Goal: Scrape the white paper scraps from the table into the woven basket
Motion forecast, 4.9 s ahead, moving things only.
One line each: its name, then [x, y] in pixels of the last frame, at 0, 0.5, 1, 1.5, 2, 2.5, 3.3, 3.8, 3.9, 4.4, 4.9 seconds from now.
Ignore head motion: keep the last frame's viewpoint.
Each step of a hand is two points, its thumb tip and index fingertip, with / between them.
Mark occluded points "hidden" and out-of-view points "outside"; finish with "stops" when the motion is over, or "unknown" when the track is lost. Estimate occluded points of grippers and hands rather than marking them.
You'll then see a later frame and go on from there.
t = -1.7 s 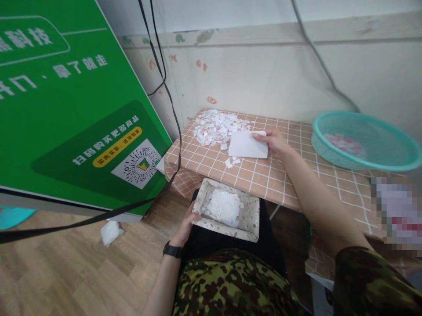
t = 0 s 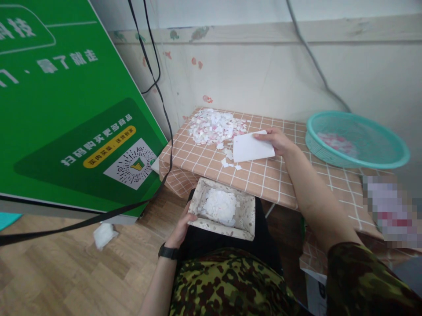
white plastic scraper card: [253, 147] [256, 145] [256, 145] [256, 144] [254, 145] [248, 151] [241, 150] [251, 146] [257, 157] [260, 172] [246, 171]
right hand: [253, 139]/[254, 139] [256, 137]/[257, 138] [256, 137]/[257, 138] [257, 136]/[257, 137] [257, 137]/[257, 138] [252, 144]/[250, 144] [245, 146]/[244, 147] [259, 145]/[259, 148] [265, 154]/[265, 157] [270, 173]/[267, 172] [253, 175]/[249, 171]

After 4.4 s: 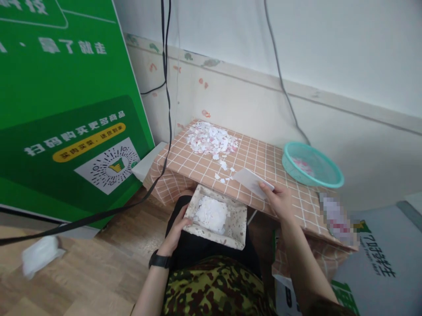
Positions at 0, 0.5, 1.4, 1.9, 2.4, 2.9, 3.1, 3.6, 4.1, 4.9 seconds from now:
white plastic scraper card: [253, 183] [243, 181] [226, 184] [250, 174] [248, 179] [236, 175] [244, 174] [234, 176] [231, 168] [241, 170]
left hand: [192, 219]/[194, 203] [190, 217]/[192, 204] [184, 208]/[188, 205] [186, 208]/[190, 205] [187, 208]/[191, 203] stops
right hand: [261, 184]/[258, 184] [249, 184]/[245, 181] [232, 189]/[226, 185] [255, 180]/[250, 183] [254, 185]/[250, 184] [242, 183]/[238, 180] [246, 181]/[244, 182] [239, 183]/[236, 185] [234, 176]/[231, 181] [244, 178]/[242, 177]

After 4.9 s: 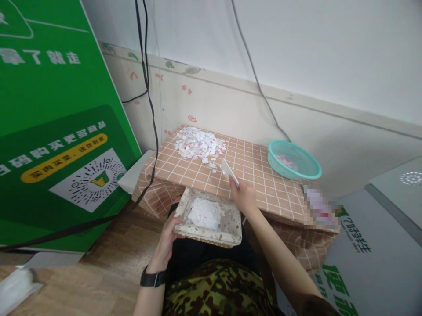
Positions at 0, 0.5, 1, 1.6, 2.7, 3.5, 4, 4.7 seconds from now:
white plastic scraper card: [229, 172] [238, 172] [238, 173] [235, 171] [230, 177] [230, 172] [208, 177] [239, 175]
right hand: [232, 179]/[231, 178] [240, 178]/[240, 184] [240, 178]/[240, 184] [236, 177]/[236, 180] [233, 176]/[234, 188] [233, 174]/[238, 189] [216, 189]/[209, 180] [240, 183]/[239, 180]

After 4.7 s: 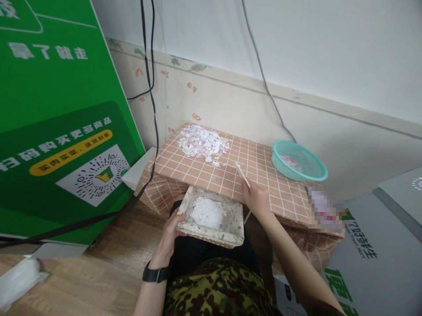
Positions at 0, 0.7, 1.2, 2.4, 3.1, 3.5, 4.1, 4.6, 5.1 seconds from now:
white plastic scraper card: [243, 175] [236, 166] [238, 165] [223, 176] [223, 178] [221, 181] [201, 186] [225, 185] [257, 181]
cloth-lined woven basket: [212, 217] [211, 216] [212, 217] [199, 215] [208, 214] [205, 219] stops
left hand: [184, 215]/[188, 210] [184, 214]/[188, 210] [185, 215]/[188, 210] [176, 216]/[178, 213] [179, 215]/[183, 214] [176, 215]/[179, 218] [180, 216]/[183, 219] stops
right hand: [243, 183]/[242, 179] [238, 172]/[238, 177] [241, 171]/[241, 176] [230, 178]/[230, 177] [227, 183]/[226, 185] [226, 188]/[221, 183] [216, 200]/[204, 188] [239, 199]/[228, 186] [260, 187]/[258, 185]

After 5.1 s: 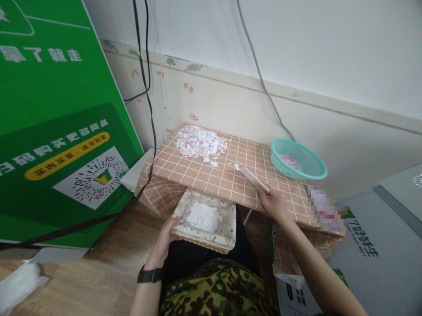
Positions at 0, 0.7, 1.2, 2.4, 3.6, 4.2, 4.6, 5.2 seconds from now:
white plastic scraper card: [255, 181] [244, 159] [252, 154] [233, 176] hidden [228, 157] [229, 159] [228, 163]
cloth-lined woven basket: [205, 221] [207, 221] [213, 224] [210, 221] [209, 216] [212, 219] stops
left hand: [179, 218]/[182, 220] [180, 220]/[184, 217] [187, 221]/[190, 212] [184, 219]/[187, 214] [181, 215]/[186, 211] [186, 218]/[189, 214] stops
right hand: [258, 187]/[257, 185] [249, 163]/[249, 171] [255, 158]/[253, 160] [237, 180]/[234, 180] unknown

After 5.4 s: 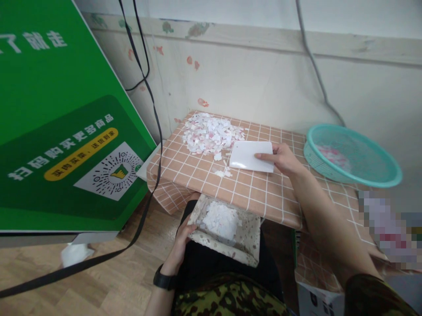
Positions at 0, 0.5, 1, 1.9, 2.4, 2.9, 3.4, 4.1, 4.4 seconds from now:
white plastic scraper card: [251, 156] [247, 159] [249, 160] [249, 160] [246, 160] [242, 163] [242, 163] [238, 163] [234, 164]
right hand: [255, 157]/[254, 154] [253, 160]/[250, 157] [253, 162]/[250, 159] [255, 162]/[252, 159] [253, 162]/[250, 160] [250, 166]/[248, 165] [249, 166]/[249, 166] [246, 167]/[245, 168] [242, 168]/[246, 173]

